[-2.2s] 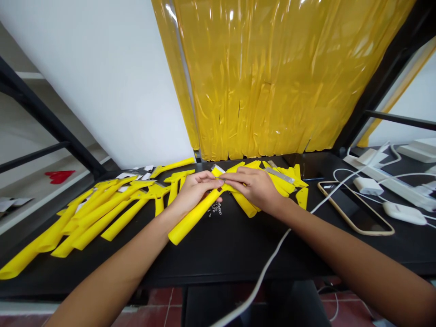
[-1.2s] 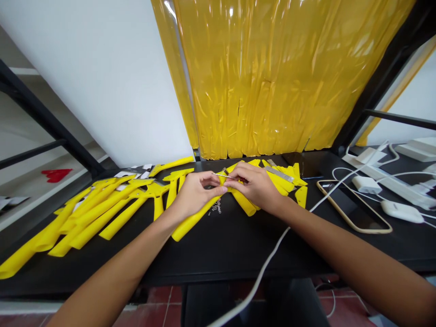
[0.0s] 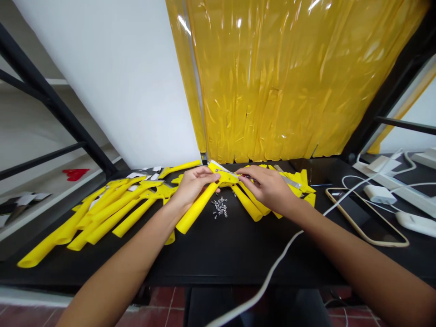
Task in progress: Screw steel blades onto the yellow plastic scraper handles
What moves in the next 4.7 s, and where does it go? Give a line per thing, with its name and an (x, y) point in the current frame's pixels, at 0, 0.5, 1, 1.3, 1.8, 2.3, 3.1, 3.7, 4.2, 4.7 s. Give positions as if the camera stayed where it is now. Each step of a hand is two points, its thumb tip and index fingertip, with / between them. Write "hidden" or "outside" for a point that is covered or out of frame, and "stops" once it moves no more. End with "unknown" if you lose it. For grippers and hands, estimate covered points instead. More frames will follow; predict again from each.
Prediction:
yellow scraper with steel blade: (206, 196) (206, 196) (207, 194) (208, 195) (208, 195) (208, 194) (196, 173) (197, 171) (198, 172) (217, 185)
small screwdriver with purple handle: (244, 178) (244, 178) (243, 178) (243, 177) (247, 177) (244, 178) (223, 190) (215, 195) (217, 200) (250, 170)
left hand: (220, 177)/(215, 176) (222, 177)/(214, 177) (220, 177)/(214, 176) (221, 177)/(219, 176) (222, 178)/(220, 178) (220, 179)/(219, 177) (204, 166)/(205, 163) (202, 164)/(200, 167) (202, 167)/(203, 165) (220, 191)/(228, 189)
right hand: (242, 179)/(235, 176) (242, 181)/(234, 178) (240, 182)/(235, 175) (240, 178)/(240, 176) (245, 172)/(245, 173) (245, 176)/(249, 185) (222, 195)/(221, 198) (216, 200)/(217, 202) (220, 204)/(219, 208) (242, 179)/(240, 179)

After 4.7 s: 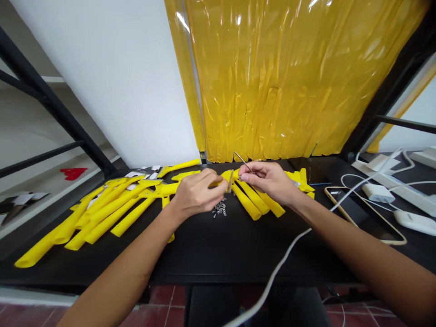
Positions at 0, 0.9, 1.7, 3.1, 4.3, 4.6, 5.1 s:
yellow scraper with steel blade: (217, 184) (209, 168) (212, 169) (210, 168) stops
small screwdriver with purple handle: (249, 169) (245, 178) (249, 173) (234, 178) (238, 177) stops
left hand: (219, 190)/(228, 189) (227, 194)/(236, 193) (230, 192)/(234, 197) (212, 173)/(210, 165) (210, 172)/(210, 168) stops
right hand: (241, 178)/(239, 178) (236, 188)/(234, 186) (237, 181)/(238, 172) (244, 187)/(228, 174) (239, 176)/(240, 172) (243, 173)/(241, 178) (241, 179)/(241, 179)

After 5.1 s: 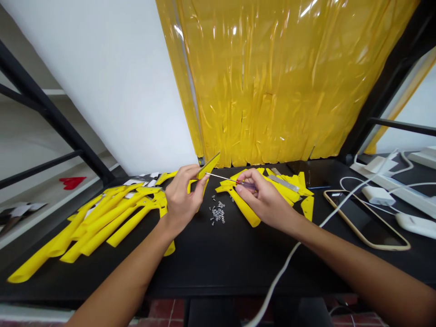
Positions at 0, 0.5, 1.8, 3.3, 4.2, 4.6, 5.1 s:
small screwdriver with purple handle: (236, 182) (235, 183) (233, 183) (236, 178) (214, 199) (214, 197) (223, 194)
left hand: (206, 178)/(204, 173) (206, 179)/(206, 172) (206, 179)/(207, 173) (204, 172)/(195, 156) (191, 173)/(193, 156) (200, 179)/(198, 156) (199, 181)/(198, 160)
right hand: (237, 185)/(238, 184) (239, 186)/(241, 189) (238, 188)/(233, 191) (242, 177)/(241, 190) (213, 203)/(219, 201) (221, 200)/(219, 201) (227, 198)/(225, 198)

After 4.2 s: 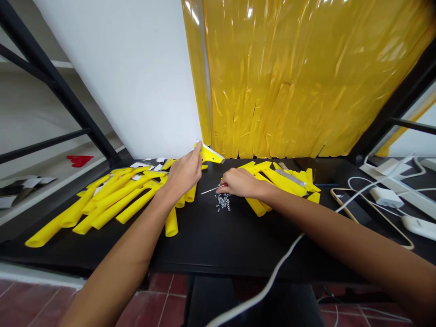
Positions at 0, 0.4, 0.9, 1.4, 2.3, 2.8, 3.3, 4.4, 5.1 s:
yellow scraper with steel blade: (206, 159) (206, 160) (206, 164) (208, 164) (221, 169) (222, 169) (222, 167) (219, 165) (210, 169)
small screwdriver with purple handle: (219, 187) (220, 185) (228, 183) (233, 187) (234, 183) (236, 183) (238, 183) (251, 166) (235, 187)
left hand: (200, 159)/(202, 143) (209, 166)/(208, 142) (206, 168)/(207, 147) (207, 169)/(210, 147) (217, 178)/(230, 160) (220, 178)/(229, 160) (220, 177)/(229, 157) (216, 171)/(226, 164) (217, 169)/(213, 166)
right hand: (219, 191)/(224, 189) (226, 188)/(224, 189) (233, 187)/(230, 188) (240, 189)/(239, 191) (238, 181)/(235, 181) (236, 179)/(232, 180) (236, 177)/(234, 177) (236, 170)/(232, 180) (237, 191)/(236, 191)

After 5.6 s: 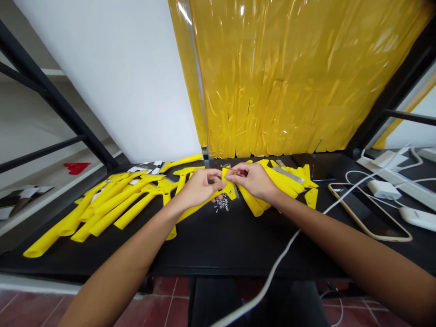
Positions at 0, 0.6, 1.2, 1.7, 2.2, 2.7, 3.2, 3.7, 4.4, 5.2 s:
yellow scraper with steel blade: (213, 195) (216, 195) (214, 189) (219, 185) (225, 179) (218, 177) (194, 165) (194, 166) (194, 162) (198, 163)
small screwdriver with purple handle: (241, 174) (242, 169) (239, 168) (240, 167) (243, 165) (237, 166) stops
left hand: (231, 184)/(230, 181) (232, 183)/(230, 187) (225, 175)/(221, 177) (225, 175)/(219, 162) (222, 183)/(231, 168) (221, 178)/(230, 169) (210, 158)/(208, 174) (211, 159)/(209, 174) (207, 160)/(207, 159) (210, 160)/(211, 153)
right hand: (227, 178)/(228, 178) (227, 179)/(232, 176) (225, 182)/(230, 181) (227, 174)/(231, 178) (231, 174)/(240, 174) (232, 164)/(233, 175) (238, 170)/(229, 165) (235, 172)/(227, 167) (232, 171)/(231, 167) (235, 171)/(238, 172)

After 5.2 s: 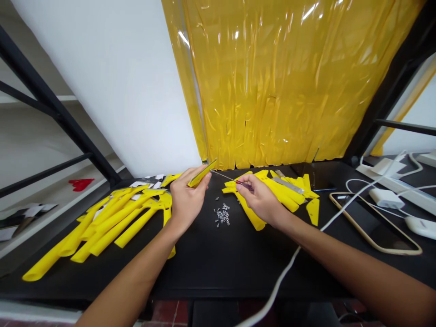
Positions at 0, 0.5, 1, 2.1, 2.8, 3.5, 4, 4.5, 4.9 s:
yellow scraper with steel blade: (198, 178) (195, 176) (193, 175) (197, 176) (200, 180) (200, 180) (151, 175) (149, 201) (133, 227)
small screwdriver with purple handle: (235, 182) (231, 184) (233, 181) (235, 181) (235, 182) (235, 185) (243, 173) (244, 178) (254, 175)
left hand: (209, 174)/(210, 168) (207, 174)/(206, 167) (206, 173)/(204, 166) (208, 174)/(207, 170) (211, 178)/(211, 166) (211, 178)/(211, 165) (155, 183)/(154, 169) (154, 203)/(153, 199) (189, 193)/(191, 185)
right hand: (234, 184)/(237, 186) (236, 184)/(234, 198) (234, 184)/(235, 187) (236, 183)/(237, 190) (237, 185)/(239, 194) (235, 184)/(240, 198) (243, 175)/(244, 186) (243, 179)/(242, 188) (247, 179)/(246, 183)

